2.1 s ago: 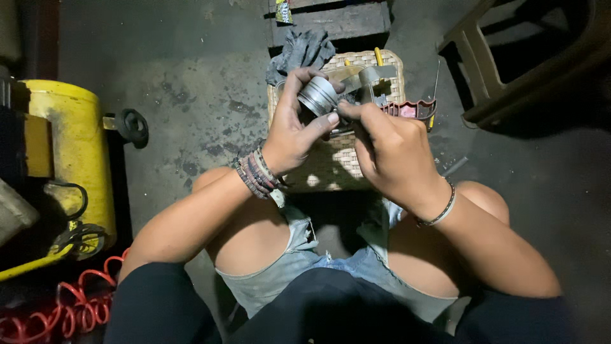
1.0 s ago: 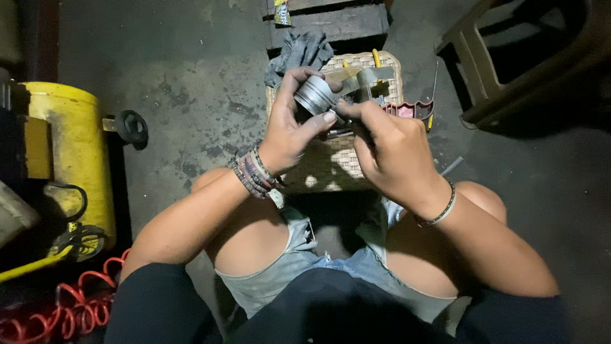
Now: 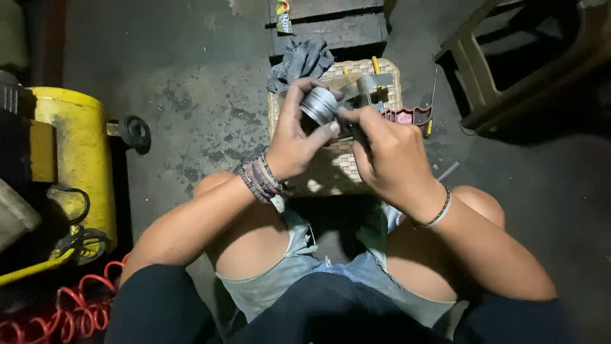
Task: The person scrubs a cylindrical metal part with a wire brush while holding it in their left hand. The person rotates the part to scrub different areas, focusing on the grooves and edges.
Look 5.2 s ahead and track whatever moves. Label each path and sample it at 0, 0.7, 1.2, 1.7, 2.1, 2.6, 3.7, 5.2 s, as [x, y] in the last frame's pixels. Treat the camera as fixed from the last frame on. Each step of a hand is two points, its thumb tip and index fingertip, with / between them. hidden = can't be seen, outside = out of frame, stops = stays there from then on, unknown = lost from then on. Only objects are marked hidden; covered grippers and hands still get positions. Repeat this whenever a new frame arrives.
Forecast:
silver grooved metal piston: [318, 107] [316, 104] [315, 102] [318, 105] [316, 104] [310, 103] [309, 104] [306, 111]
small thin wire brush: [359, 135] [358, 135] [362, 133] [359, 135] hidden hidden hidden [360, 120]
left hand: [335, 124]/[320, 87] [334, 121]/[319, 85] [327, 119]/[320, 82] [336, 127]/[326, 87] [335, 120]/[318, 83] [329, 115]/[309, 83] [325, 113]/[307, 85] [291, 83]/[321, 91]
right hand: [359, 135]/[342, 118] [356, 133]/[338, 116] [362, 131]/[342, 116] [363, 134]/[343, 119] [354, 130]/[340, 119] [343, 123]/[333, 114] [341, 121]/[331, 115] [379, 128]/[344, 87]

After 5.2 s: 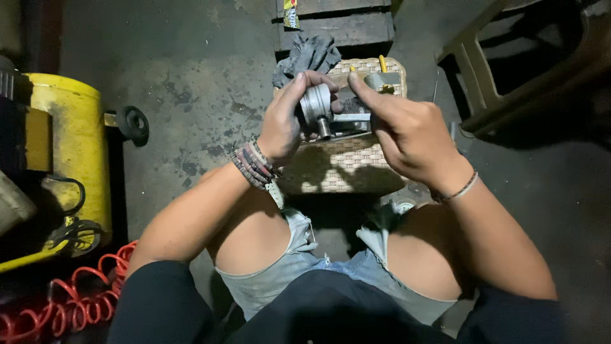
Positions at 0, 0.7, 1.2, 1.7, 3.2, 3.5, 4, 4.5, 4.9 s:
silver grooved metal piston: [316, 105] [322, 105] [331, 95] stops
small thin wire brush: [370, 116] [372, 114] [375, 127] stops
left hand: [303, 75]/[331, 86] [314, 83]/[334, 88] [322, 99]/[332, 80] [325, 105]/[333, 79] [340, 117]/[338, 79] [339, 118]/[339, 80] [344, 118]/[342, 79] [341, 114]/[339, 74] [339, 115]/[336, 78]
right hand: [388, 125]/[356, 82] [378, 119]/[362, 81] [385, 128]/[357, 96] [381, 132]/[353, 105] [379, 125]/[354, 112] stops

